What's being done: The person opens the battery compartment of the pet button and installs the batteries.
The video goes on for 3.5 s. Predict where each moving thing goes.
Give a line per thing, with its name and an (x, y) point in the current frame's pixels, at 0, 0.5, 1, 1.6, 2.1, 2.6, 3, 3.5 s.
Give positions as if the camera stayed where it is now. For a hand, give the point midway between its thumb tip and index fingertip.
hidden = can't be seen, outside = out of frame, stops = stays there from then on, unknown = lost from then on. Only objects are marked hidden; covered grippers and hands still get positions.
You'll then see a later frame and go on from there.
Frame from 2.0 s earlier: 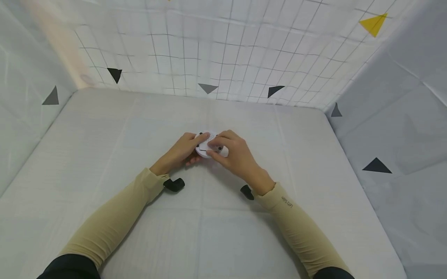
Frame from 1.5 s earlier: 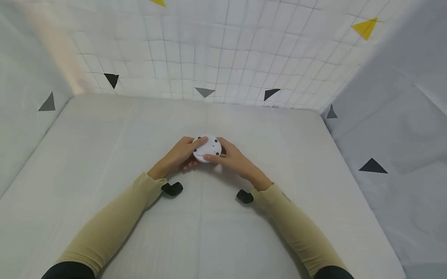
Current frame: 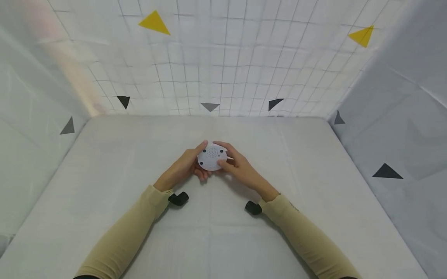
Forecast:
right hand: (220, 153) (221, 153) (222, 154) (223, 155) (220, 159) stops

